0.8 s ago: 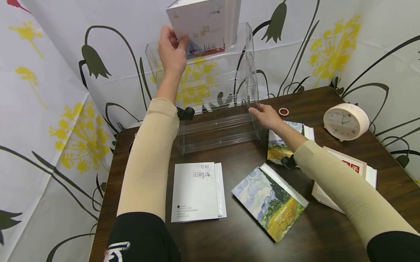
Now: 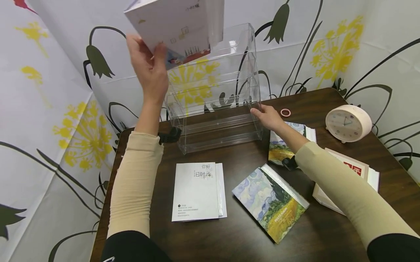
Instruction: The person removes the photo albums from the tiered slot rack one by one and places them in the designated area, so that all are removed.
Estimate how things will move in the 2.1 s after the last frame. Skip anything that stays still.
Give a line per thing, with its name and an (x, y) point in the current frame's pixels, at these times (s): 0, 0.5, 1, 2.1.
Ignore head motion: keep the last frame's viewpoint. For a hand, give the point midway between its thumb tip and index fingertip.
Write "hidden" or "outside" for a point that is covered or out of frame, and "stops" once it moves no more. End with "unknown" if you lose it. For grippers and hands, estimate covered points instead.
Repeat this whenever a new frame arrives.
white photo album with red and blue illustration: hidden (126, 127) (134, 192) (142, 199)

